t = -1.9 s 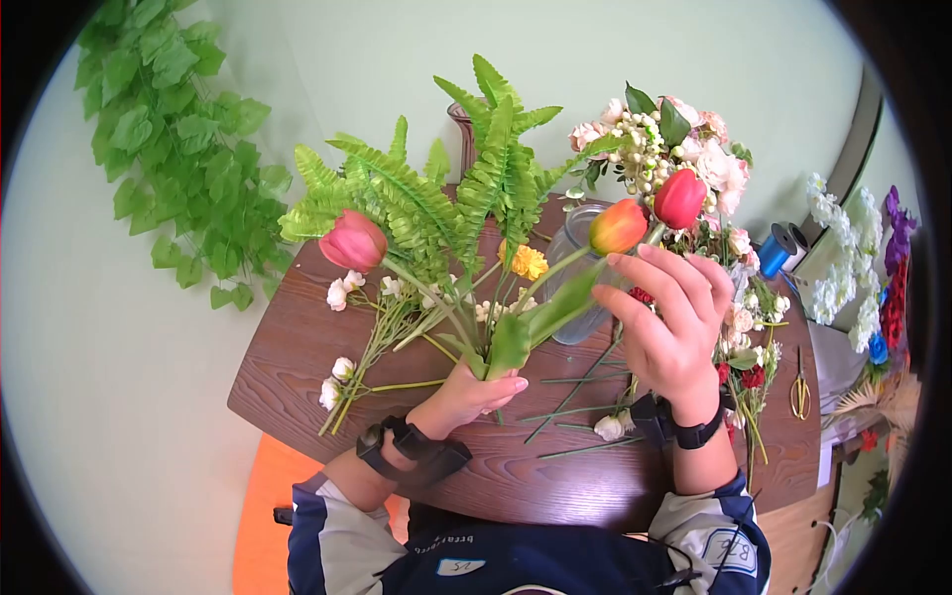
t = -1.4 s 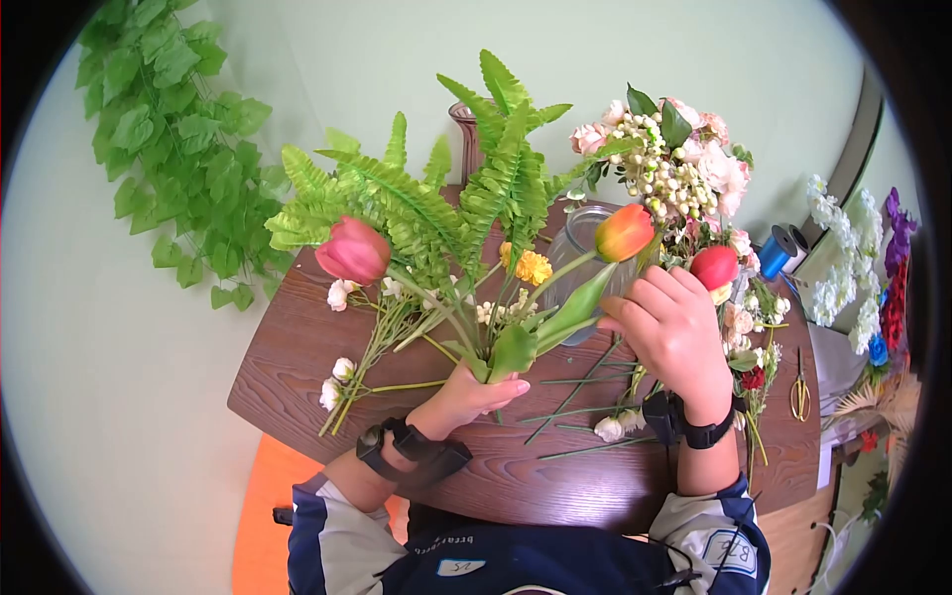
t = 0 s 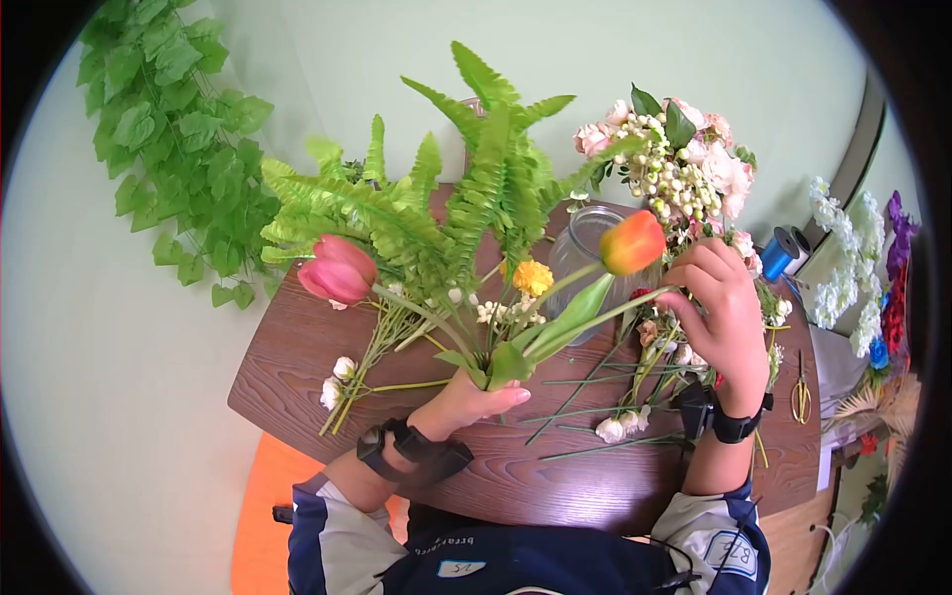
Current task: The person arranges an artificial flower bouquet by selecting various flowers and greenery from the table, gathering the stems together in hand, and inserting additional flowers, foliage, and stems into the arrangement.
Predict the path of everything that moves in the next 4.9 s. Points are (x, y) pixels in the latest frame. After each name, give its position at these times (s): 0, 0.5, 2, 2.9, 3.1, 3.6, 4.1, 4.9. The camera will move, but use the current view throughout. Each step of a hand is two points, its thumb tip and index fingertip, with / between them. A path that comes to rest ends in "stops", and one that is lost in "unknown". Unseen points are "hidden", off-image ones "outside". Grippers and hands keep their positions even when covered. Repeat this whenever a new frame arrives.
bouquet of ferns and tulips: (469, 268) (461, 266) (489, 282) (505, 288) (504, 284) (520, 269) stops
left hand: (524, 397)/(515, 387) (523, 393)/(495, 392) (536, 408)/(537, 390) (539, 407)/(533, 400) (539, 410)/(535, 389) (542, 413)/(544, 392) stops
right hand: (661, 305)/(682, 289) (663, 285)/(674, 276) (596, 357)/(608, 334) (616, 328)/(627, 326) (618, 325)/(626, 319) (628, 311)/(633, 306) (611, 323)/(616, 309) (567, 372)/(542, 332)

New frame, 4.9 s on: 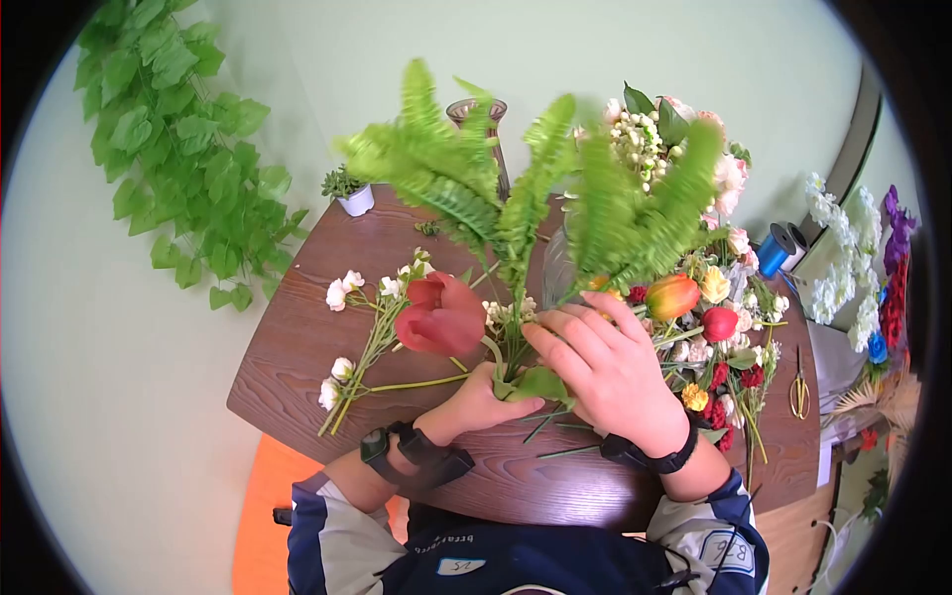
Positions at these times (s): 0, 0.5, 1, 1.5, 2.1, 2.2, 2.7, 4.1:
bouquet of ferns and tulips: (518, 268) (514, 267) (503, 266) (503, 263) (509, 255) (492, 255) (486, 246) (378, 229)
yellow carnation sprig: (695, 397) (695, 397) (695, 397) (695, 397) (695, 397) (695, 397) (680, 415) (549, 429)
left hand: (540, 404)/(540, 386) (539, 415)/(533, 400) (531, 402)/(524, 399) (520, 402)/(513, 396) (527, 377)/(513, 398) (523, 380)/(511, 398) (511, 370)/(503, 384) (459, 328)/(459, 347)
right hand: (563, 369)/(538, 330) (553, 382)/(522, 349) (535, 388)/(511, 354) (546, 396)/(524, 371) (781, 330)/(781, 321) (768, 290)/(770, 290) (685, 324)/(693, 318) (661, 354)/(657, 343)

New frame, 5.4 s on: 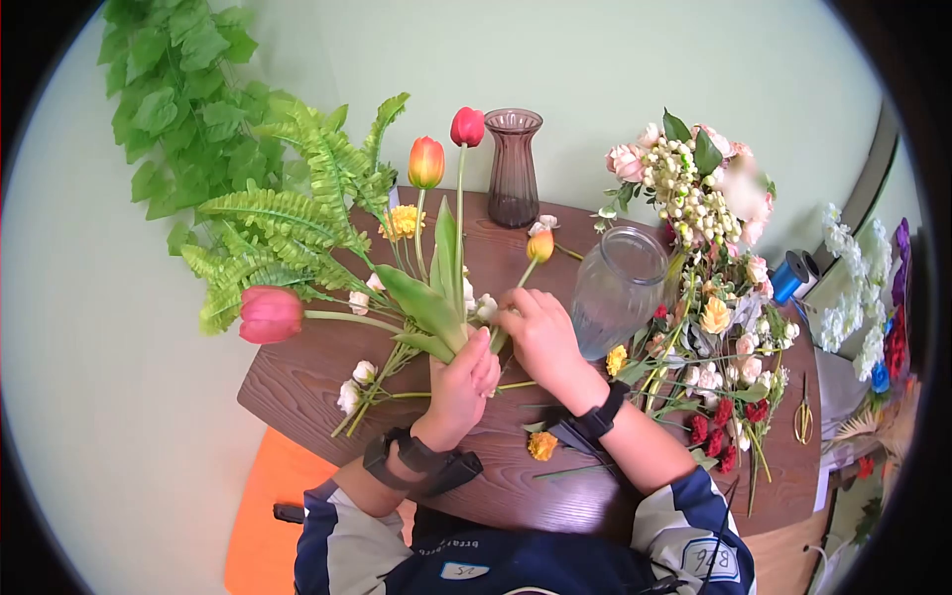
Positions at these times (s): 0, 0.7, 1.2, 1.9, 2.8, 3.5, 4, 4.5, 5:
bouquet of ferns and tulips: (372, 253) (447, 261) (465, 260) (480, 265) (479, 271) (486, 265) (506, 274) stops
orange tulip with leaf: (524, 280) (711, 321) (723, 308) (674, 303) (659, 276) (588, 305) (521, 315) (524, 312) (526, 302)
left hand: (481, 330)/(473, 352) (527, 362)/(511, 364) (526, 380)/(533, 368) (533, 386)/(547, 382) (532, 389)/(542, 394) (518, 431)/(555, 389) (547, 445)/(536, 413) (552, 428)/(542, 407) (554, 417)/(546, 394)
right hand: (512, 332)/(507, 323) (647, 361)/(628, 333) (693, 325)/(679, 310) (636, 319)/(622, 304) (627, 319)/(622, 313) (594, 364)/(567, 392) (545, 373)/(530, 393) (551, 375)/(527, 370) (536, 369)/(558, 339)

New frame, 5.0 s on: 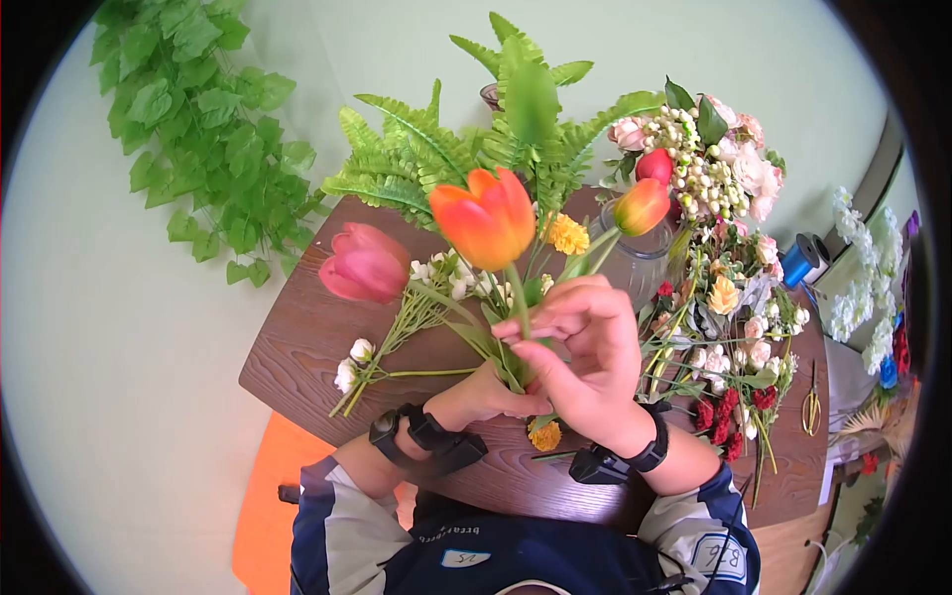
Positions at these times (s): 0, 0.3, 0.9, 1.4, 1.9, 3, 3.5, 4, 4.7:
bouquet of ferns and tulips: (498, 245) (497, 245) (462, 241) (479, 241) (483, 239) (500, 235) (509, 222) (491, 201) (476, 211)
orange tulip with leaf: (510, 271) (482, 279) (345, 285) (399, 267) (433, 255) (397, 249) (383, 235) (368, 225) (368, 228)
left hand: (552, 398)/(544, 373) (545, 403)/(524, 388) (509, 421)/(484, 403) (531, 396)/(518, 387) (536, 373)/(538, 354) (525, 387)/(536, 353) (530, 380)/(532, 347) (514, 367)/(523, 347) (515, 363)/(524, 338)
right hand: (527, 346)/(549, 313) (591, 326)/(613, 309) (542, 313)/(570, 253) (525, 323)/(527, 309) (527, 320)/(532, 298) (528, 316)/(531, 297) (552, 366)/(534, 318) (661, 320)/(611, 336) (753, 277)/(756, 288)

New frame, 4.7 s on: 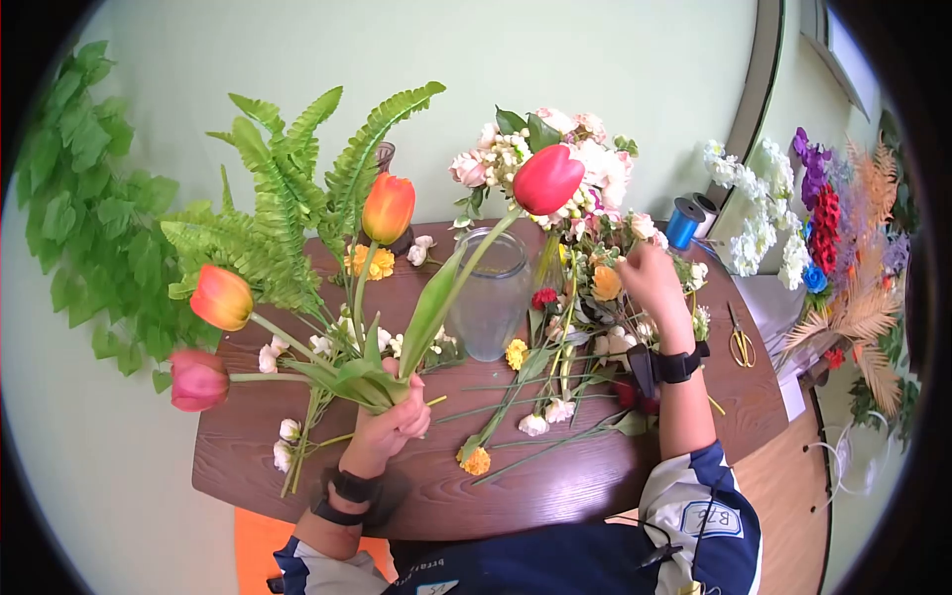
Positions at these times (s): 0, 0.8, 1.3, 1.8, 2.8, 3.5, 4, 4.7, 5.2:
bouquet of ferns and tulips: (342, 283) (362, 279) (360, 289) (370, 296) (377, 296) (376, 293) (383, 295) (410, 298) (402, 310)
orange tulip with leaf: (257, 320) (287, 323) (287, 326) (301, 331) (314, 353) (317, 349) (343, 340) (426, 340) (453, 345)
peach rose and eucalyptus bunch: (614, 265) (633, 243) (692, 202) (726, 200) (687, 205) (713, 224) (833, 263) (759, 247) (526, 196)
left hand: (412, 404)/(414, 381) (426, 404)/(425, 382) (426, 404)/(425, 382) (430, 408)/(426, 382) (439, 411)/(435, 393) (439, 408)/(436, 390) (442, 411)/(436, 390) (446, 413)/(434, 381) (456, 420)/(448, 381)
right hand: (626, 257)/(635, 265) (648, 271)/(656, 270) (710, 245)/(716, 245) (731, 248)/(733, 256) (702, 246)/(720, 236) (726, 245)/(719, 250) (803, 263)/(798, 246) (667, 309)/(641, 309) (496, 332)/(478, 275)

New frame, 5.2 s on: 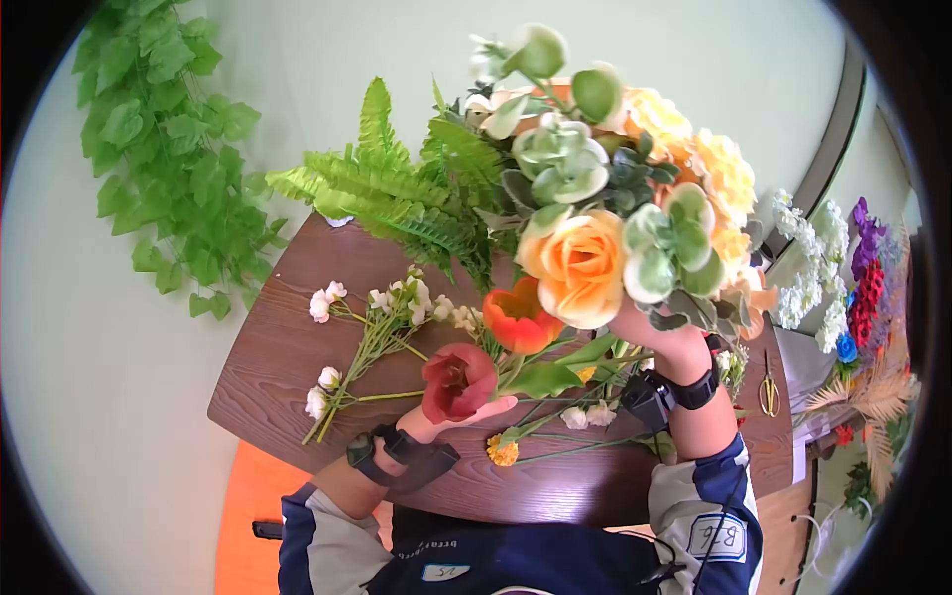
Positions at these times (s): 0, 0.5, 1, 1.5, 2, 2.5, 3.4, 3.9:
bouquet of ferns and tulips: (476, 283) (472, 289) (473, 290) (454, 280) (449, 276) (462, 283) (462, 284) (462, 291)
orange tulip with leaf: (519, 327) (463, 336) (445, 335) (400, 301) (356, 300) (354, 274) (390, 281) (396, 319)
peach rose and eucalyptus bunch: (625, 201) (553, 217) (542, 231) (513, 219) (457, 254) (443, 210) (491, 219) (518, 266)
left hand: (506, 401)/(506, 362) (505, 404)/(506, 366) (506, 403)/(505, 351) (506, 389)/(505, 369) (498, 385)/(498, 372) (494, 380)/(500, 363) (505, 390)/(507, 380) (500, 392)/(503, 374)
right hand: (583, 320)/(577, 262) (551, 304)/(540, 294) (528, 313)/(523, 308) (503, 331)/(497, 304) (583, 421)/(559, 383) (585, 361)/(579, 340) (512, 313)/(509, 295) (566, 336)/(550, 307)

